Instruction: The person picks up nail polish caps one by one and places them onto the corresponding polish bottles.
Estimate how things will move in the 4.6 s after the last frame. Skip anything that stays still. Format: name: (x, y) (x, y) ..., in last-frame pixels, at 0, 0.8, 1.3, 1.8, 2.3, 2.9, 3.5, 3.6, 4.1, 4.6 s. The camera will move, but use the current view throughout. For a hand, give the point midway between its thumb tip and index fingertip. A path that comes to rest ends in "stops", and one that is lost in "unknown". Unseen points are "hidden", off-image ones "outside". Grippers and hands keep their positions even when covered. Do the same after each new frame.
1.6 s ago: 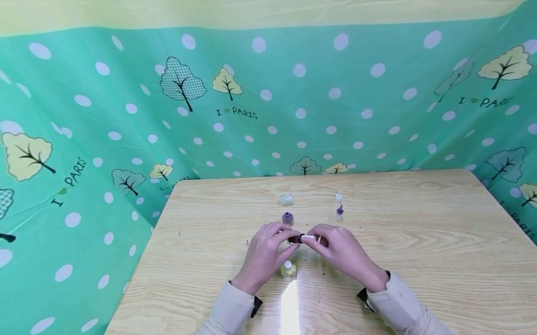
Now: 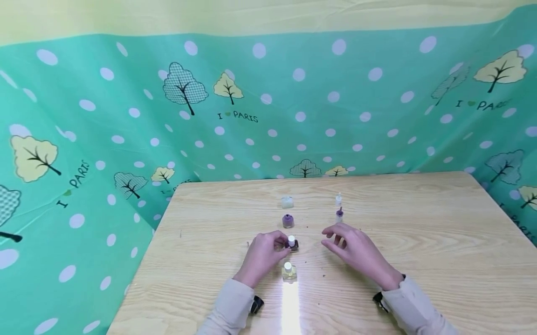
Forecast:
white cap with purple brush: (340, 216) (340, 216) (340, 216) (340, 216) (341, 215) (340, 213) (341, 211) (341, 211) (335, 214) (325, 216)
left hand: (287, 249) (275, 239) (277, 229) (280, 223) (282, 223) stops
right hand: (321, 241) (337, 227) (345, 221) (344, 218) (338, 218) (335, 220) (335, 218) (335, 216) (330, 220) (322, 221)

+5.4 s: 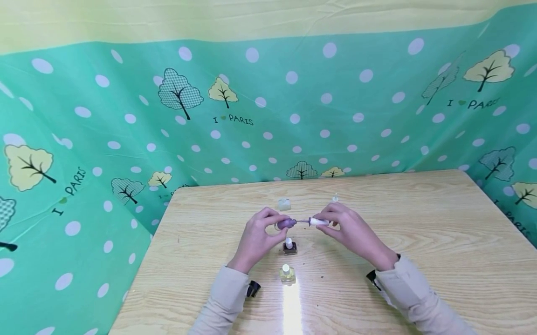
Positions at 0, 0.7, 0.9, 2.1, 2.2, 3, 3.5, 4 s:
purple nail polish bottle: (286, 223) (292, 225) (291, 225) (295, 230) stops
white cap with purple brush: (317, 221) (312, 224) (311, 224) stops
left hand: (284, 226) (290, 228) (291, 229) (296, 234) stops

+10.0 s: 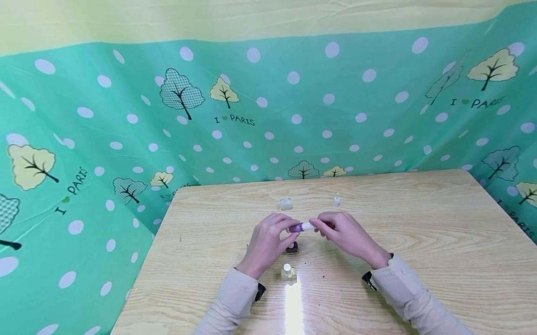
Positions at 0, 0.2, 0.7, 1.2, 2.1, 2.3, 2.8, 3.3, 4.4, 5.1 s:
white cap with purple brush: (308, 225) (307, 223) (302, 216) (299, 217) (290, 216) stops
left hand: (297, 231) (296, 229) (292, 224) (291, 227) (288, 226) (288, 226) (278, 222) (276, 213) (279, 203) (281, 205)
right hand: (312, 229) (311, 226) (311, 220) (315, 223) (322, 220) (324, 219) (332, 213) (339, 207) (336, 203) (333, 205)

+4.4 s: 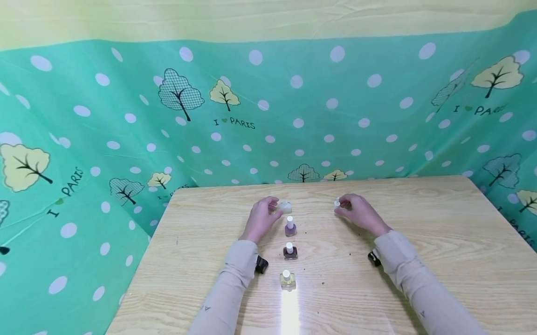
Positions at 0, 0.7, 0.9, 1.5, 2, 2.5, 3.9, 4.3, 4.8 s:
clear nail polish bottle: (284, 207) (285, 207) (285, 207) (277, 208) (274, 213) (279, 221) (287, 230) (291, 232) (294, 233)
white cap with clear brush: (337, 204) (336, 204) (336, 204) (339, 205) (337, 210) (330, 218) (315, 229) (312, 231) (311, 232)
left hand: (278, 206) (280, 208) (280, 209) (273, 210) (271, 212) (278, 220) (288, 233) (292, 234) (295, 235)
right hand: (336, 207) (333, 210) (334, 209) (335, 209) (332, 215) (324, 221) (308, 233) (304, 235) (303, 236)

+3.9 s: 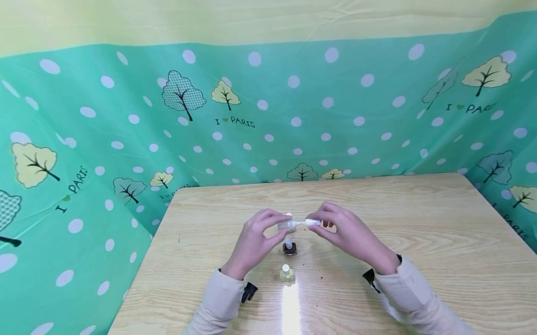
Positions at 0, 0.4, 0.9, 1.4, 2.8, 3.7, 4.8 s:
left hand: (287, 227) (291, 229) stops

